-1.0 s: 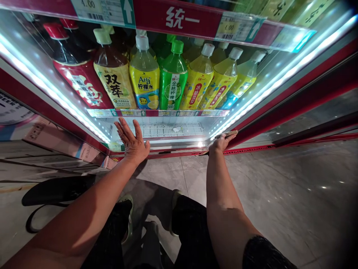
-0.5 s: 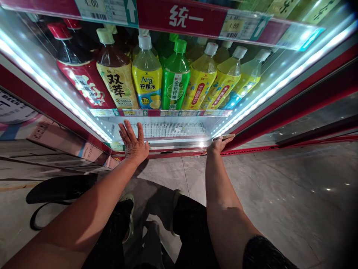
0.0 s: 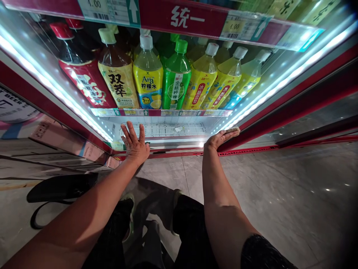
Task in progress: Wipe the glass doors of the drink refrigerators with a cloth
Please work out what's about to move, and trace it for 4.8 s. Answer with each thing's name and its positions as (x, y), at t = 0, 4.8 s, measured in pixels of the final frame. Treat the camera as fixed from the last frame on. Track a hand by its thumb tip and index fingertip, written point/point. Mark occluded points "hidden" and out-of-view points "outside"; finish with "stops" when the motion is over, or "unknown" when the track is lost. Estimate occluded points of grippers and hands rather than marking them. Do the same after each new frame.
small beige cloth: (231, 132) (183, 134)
left hand: (148, 145)/(141, 125) (140, 138)/(118, 131)
right hand: (225, 131)/(238, 131) (176, 131)/(184, 129)

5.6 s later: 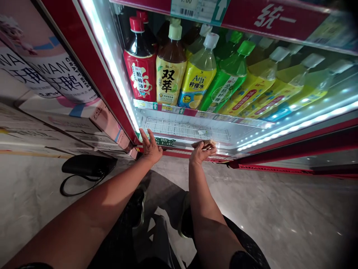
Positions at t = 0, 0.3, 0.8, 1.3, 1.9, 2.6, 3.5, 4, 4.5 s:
small beige cloth: (205, 145) (196, 144) (190, 141) (182, 137) (169, 141) (159, 141) (141, 135) (133, 134) (139, 137)
left hand: (159, 147)/(147, 128) (160, 148)/(148, 130) (159, 150)/(150, 131) (157, 152)/(148, 132) (155, 152)/(143, 133) (152, 153)/(144, 133) (144, 146)/(131, 133) unknown
right hand: (202, 144)/(210, 142) (190, 144)/(194, 142) (187, 145)/(183, 142) (180, 143)/(175, 139) (170, 145)/(165, 142) (158, 146)/(152, 143) (142, 143)/(131, 139) (137, 143)/(125, 138) (140, 147)/(129, 141)

